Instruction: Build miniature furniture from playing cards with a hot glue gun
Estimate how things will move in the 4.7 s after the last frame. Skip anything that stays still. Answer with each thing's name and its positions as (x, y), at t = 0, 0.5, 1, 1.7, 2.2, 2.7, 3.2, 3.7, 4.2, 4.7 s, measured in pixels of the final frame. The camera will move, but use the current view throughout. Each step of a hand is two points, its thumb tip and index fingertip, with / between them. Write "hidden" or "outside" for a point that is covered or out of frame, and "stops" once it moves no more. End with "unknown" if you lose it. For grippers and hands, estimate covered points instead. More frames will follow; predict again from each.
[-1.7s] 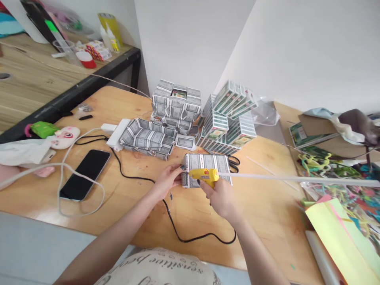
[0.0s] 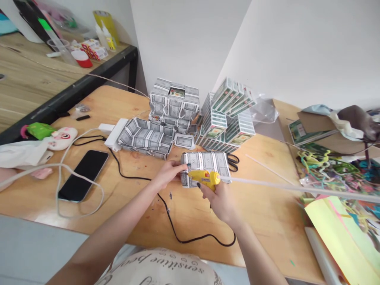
yellow hot glue gun: (208, 178) (207, 178) (207, 180) (207, 183) (208, 186) (208, 187) (208, 190) (208, 192) stops
right hand: (202, 185)/(202, 189) (202, 185)/(203, 194) (202, 186)/(205, 196) (201, 189)/(203, 197) (201, 191)/(201, 200) (200, 191)/(200, 200) (201, 194)/(202, 204) (200, 195)/(201, 204) (201, 197)/(201, 206) (201, 199)/(202, 209)

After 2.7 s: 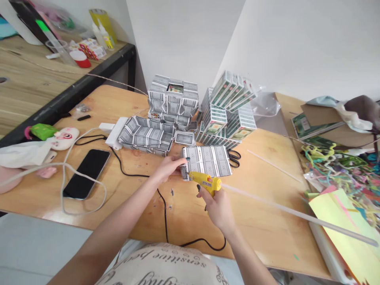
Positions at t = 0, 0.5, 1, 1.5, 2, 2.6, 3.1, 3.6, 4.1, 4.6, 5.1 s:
yellow hot glue gun: (208, 183) (208, 185) (208, 187) (209, 188) (208, 189) (208, 191) (235, 195) (241, 186) stops
left hand: (188, 161)/(188, 163) (188, 161)/(188, 163) (188, 161)/(189, 163) (188, 161)/(189, 163) (188, 161)/(189, 163) (188, 162)/(189, 163) (188, 161)/(187, 163) (186, 162)/(185, 164) (184, 163)/(184, 166) (183, 170)/(185, 164) (183, 171)/(186, 163)
right hand: (201, 187)/(201, 196) (201, 189)/(203, 200) (201, 191)/(202, 200) (202, 192)/(202, 202) (202, 194)/(203, 204) (202, 197)/(204, 206) (225, 196)/(223, 203) (236, 187)/(234, 185) (237, 187)/(243, 199) (200, 182)/(203, 167) (185, 183)/(188, 163)

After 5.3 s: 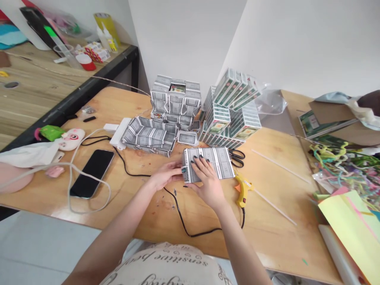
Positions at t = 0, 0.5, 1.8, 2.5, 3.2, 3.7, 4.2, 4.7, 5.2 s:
right hand: (188, 183)/(190, 163) (187, 183)/(190, 165) (186, 185)/(190, 165) (189, 182)/(188, 165) (189, 182)/(189, 165) (190, 175)/(188, 166) (193, 169)/(189, 165) stops

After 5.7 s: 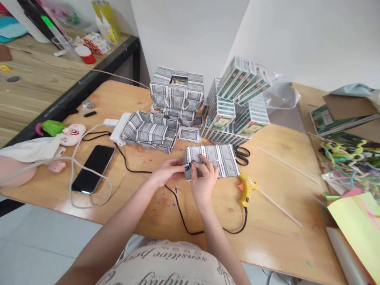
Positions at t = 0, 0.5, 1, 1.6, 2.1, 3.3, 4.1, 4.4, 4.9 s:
right hand: (195, 165)/(191, 165) (197, 166)/(193, 163) (195, 166)/(191, 165) (194, 168)/(191, 167) (194, 170)/(192, 166) (196, 175)/(194, 168) stops

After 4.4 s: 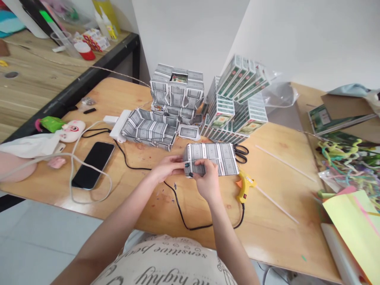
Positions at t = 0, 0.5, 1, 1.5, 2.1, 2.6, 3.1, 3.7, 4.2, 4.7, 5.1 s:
curved playing-card furniture piece: (211, 160) (211, 159) (211, 159) (211, 159) (210, 159) (209, 161) (210, 157) (202, 168) (202, 171) stops
left hand: (189, 166)/(190, 159) (188, 166)/(190, 159) (192, 168)/(192, 159) (191, 163)/(192, 158) (189, 162)/(191, 157) (187, 166)/(190, 160) (188, 174)/(186, 150) (185, 181)/(184, 150) (193, 187)/(194, 156) (191, 192)/(191, 160) (187, 185)/(188, 155)
right hand: (197, 174)/(196, 165) (197, 173)/(195, 164) (192, 174)/(195, 167) (190, 178)/(191, 175) (190, 178)/(190, 168) (193, 183)/(190, 181) (197, 183)/(216, 163) (203, 183)/(219, 159) (206, 187)/(205, 159) (202, 193)/(201, 163) (199, 191)/(199, 159)

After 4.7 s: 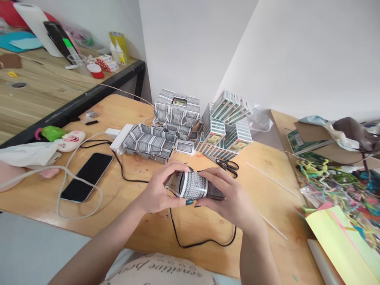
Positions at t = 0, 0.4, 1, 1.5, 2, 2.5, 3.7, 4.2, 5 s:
curved playing-card furniture piece: (199, 184) (197, 182) (194, 184) (192, 178) (191, 185) (191, 176) (203, 193) (202, 191) (198, 181)
four of clubs playing card: (185, 147) (185, 147) (185, 147) (185, 147) (185, 147) (184, 147) (232, 178) (224, 176) (217, 158)
left hand: (188, 202)/(189, 172) (184, 195)/(187, 168) (179, 193)/(186, 171) (175, 185)/(184, 161) (182, 193)/(190, 172) (187, 187)/(190, 164) (197, 204)/(204, 186) (196, 202)/(202, 182) (193, 190)/(199, 166)
right hand: (198, 202)/(198, 175) (195, 201)/(196, 171) (194, 198)/(195, 174) (197, 194)/(202, 169) (208, 162)/(202, 155) (190, 155)/(188, 153) (238, 176)/(239, 179) (231, 168)/(225, 171) (220, 178)/(217, 170)

